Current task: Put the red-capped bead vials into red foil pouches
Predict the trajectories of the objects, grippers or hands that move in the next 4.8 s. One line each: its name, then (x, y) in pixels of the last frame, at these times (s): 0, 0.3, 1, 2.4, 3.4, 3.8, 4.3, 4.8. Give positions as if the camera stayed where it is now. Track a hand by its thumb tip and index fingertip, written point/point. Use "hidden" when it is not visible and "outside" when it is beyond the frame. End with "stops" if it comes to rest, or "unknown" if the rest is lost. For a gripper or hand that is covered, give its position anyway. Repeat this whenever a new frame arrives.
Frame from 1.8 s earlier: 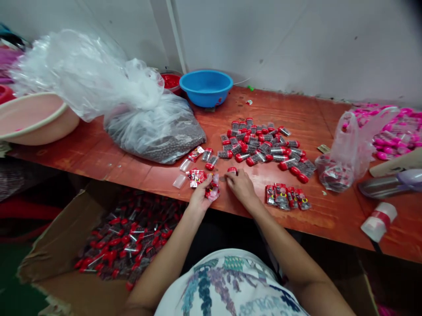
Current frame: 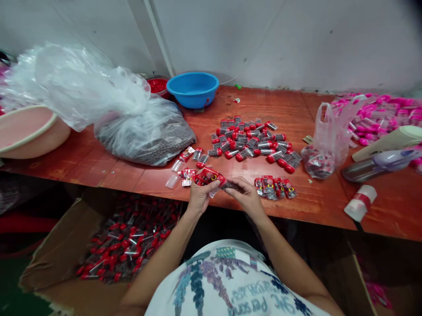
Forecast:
bunch of red foil pouches: (204, 179) (206, 180) (208, 179) (217, 182) (212, 185) (207, 184) (205, 186) (209, 187)
red-capped bead vial: (226, 183) (228, 184) (225, 187) (230, 186) (222, 178) (235, 180) (250, 182) (250, 182)
red-capped bead vial: (231, 154) (231, 154) (231, 154) (231, 154) (231, 154) (232, 164) (222, 188) (229, 186)
left hand: (220, 181)/(212, 169) (222, 183)/(213, 169) (224, 184)/(219, 180) (229, 188)/(225, 183) (221, 181)/(217, 178) (212, 179)/(209, 177) (211, 175)/(208, 176) (216, 177)/(212, 177)
right hand: (228, 190)/(226, 179) (229, 191)/(226, 180) (229, 193)/(225, 180) (229, 194)/(230, 178) (230, 176)/(222, 170) (236, 164)/(233, 164) (222, 193)/(219, 182) (229, 191)/(227, 179)

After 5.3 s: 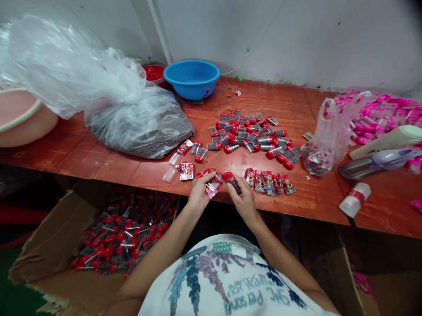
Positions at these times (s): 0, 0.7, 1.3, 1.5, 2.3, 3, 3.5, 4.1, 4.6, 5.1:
red-capped bead vial: (231, 181) (243, 182) (241, 180) (245, 179) (241, 183) (233, 185) stops
left hand: (216, 173)/(215, 172) (222, 177)/(218, 175) (223, 177)/(219, 177) (223, 179)/(219, 179) (215, 175)/(212, 172) (219, 176)/(217, 174) (223, 179)/(217, 178) (228, 181)/(222, 176) (225, 181)/(219, 167) (226, 180)/(218, 174)
right hand: (231, 185)/(229, 174) (230, 184)/(238, 173) (231, 182)/(239, 169) (235, 180)/(241, 169) (231, 183)/(238, 174) (231, 188)/(233, 174) (228, 191)/(230, 184) (231, 188)/(232, 180) stops

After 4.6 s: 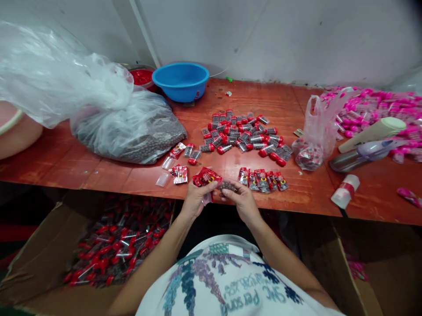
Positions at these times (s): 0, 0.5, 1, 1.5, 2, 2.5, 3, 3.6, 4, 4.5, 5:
bunch of red foil pouches: (204, 179) (204, 179) (204, 178) (208, 177) (210, 179) (209, 184) (219, 185) (215, 182) (207, 181) (196, 179) (192, 183)
red-capped bead vial: (224, 148) (224, 148) (224, 148) (224, 148) (224, 148) (224, 148) (224, 148) (224, 148) (224, 148) (224, 148) (214, 175)
left hand: (217, 182)/(212, 169) (218, 181)/(211, 176) (218, 181)/(212, 178) (222, 183)/(216, 179) (225, 187)/(221, 184) (222, 188)/(217, 182) (232, 189)/(226, 184) (220, 180)/(220, 176) (216, 179)/(216, 176) (201, 177)/(200, 175) (196, 176)/(194, 176)
right hand: (225, 191)/(223, 180) (224, 192)/(223, 181) (223, 192)/(223, 181) (225, 188)/(225, 181) (226, 188)/(225, 183) (225, 197)/(227, 180) (233, 193)/(231, 184) (224, 185)/(224, 175) (219, 179)/(218, 180) (221, 159)/(217, 156) (214, 176)/(211, 173)

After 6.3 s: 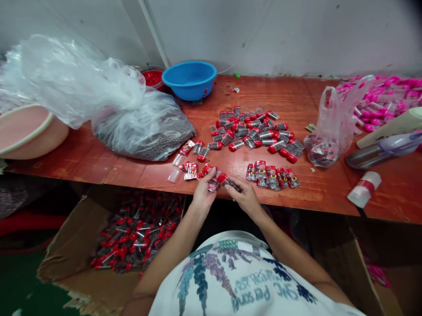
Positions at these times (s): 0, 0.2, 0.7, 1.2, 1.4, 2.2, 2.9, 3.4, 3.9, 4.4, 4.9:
left hand: (215, 170)/(213, 170) (215, 170)/(214, 169) (217, 171)/(215, 172) (219, 172)/(212, 168) (224, 175)/(217, 170) (225, 178)/(216, 163) (226, 176)/(221, 171) (228, 178)/(225, 174) (228, 178)/(224, 172) (227, 177)/(223, 175) (228, 181)/(224, 175)
right hand: (227, 187)/(222, 179) (228, 184)/(224, 176) (226, 186)/(222, 177) (226, 183)/(224, 174) (228, 184)/(226, 173) (231, 185)/(228, 172) (230, 186)/(230, 173) (232, 185)/(231, 177) (233, 183)/(232, 177) (230, 185)/(229, 178) (230, 186)/(231, 171)

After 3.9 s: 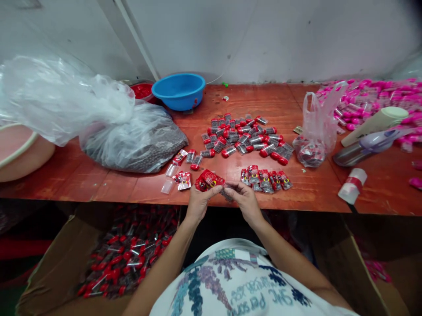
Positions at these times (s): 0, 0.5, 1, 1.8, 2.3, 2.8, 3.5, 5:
bunch of red foil pouches: (206, 182) (203, 181) (208, 184) (209, 187) (198, 183) stops
red-capped bead vial: (224, 189) (225, 188) (225, 185) (235, 181) (233, 181) hidden hidden hidden
red-capped bead vial: (229, 152) (229, 152) (229, 152) (229, 152) (226, 152) (220, 173) (219, 181) (217, 185)
left hand: (221, 186)/(217, 180) (220, 185)/(216, 183) (221, 189)/(217, 183) (218, 185)/(215, 181) (204, 176)/(200, 175) unknown
right hand: (226, 190)/(225, 185) (223, 193)/(223, 186) (224, 194)/(224, 178) (230, 186)/(229, 177) (227, 159)/(220, 154) (218, 178)/(214, 172) (218, 188)/(217, 176) (221, 190)/(221, 183)

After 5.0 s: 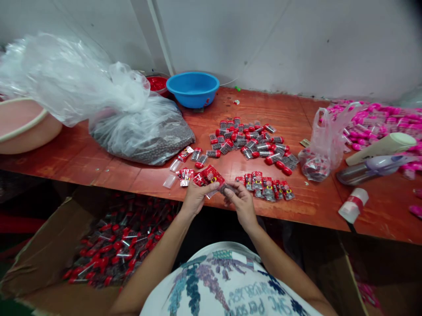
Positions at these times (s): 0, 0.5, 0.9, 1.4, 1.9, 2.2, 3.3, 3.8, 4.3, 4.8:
bunch of red foil pouches: (204, 179) (208, 179) (213, 182) (228, 190) (221, 183) (220, 180) (213, 182) stops
red-capped bead vial: (223, 186) (226, 184) (231, 189) (244, 186) (236, 180) (233, 177) (238, 185) hidden hidden hidden
red-capped bead vial: (273, 159) (273, 159) (273, 159) (273, 159) (273, 159) (273, 159) (251, 173) (239, 182) (240, 182) (236, 185)
left hand: (220, 184)/(214, 176) (224, 185)/(218, 179) (228, 188)/(225, 182) (238, 194)/(236, 188) (231, 182)/(227, 176) (229, 179)/(223, 174) (218, 175)/(217, 173) stops
right hand: (226, 191)/(227, 185) (227, 193)/(231, 184) (229, 196)/(231, 181) (241, 195)/(244, 187) (235, 185)/(232, 176) (233, 179)/(229, 173) (251, 176)/(251, 165) (237, 186)/(237, 175) (239, 186)/(239, 175) (235, 189)/(235, 179)

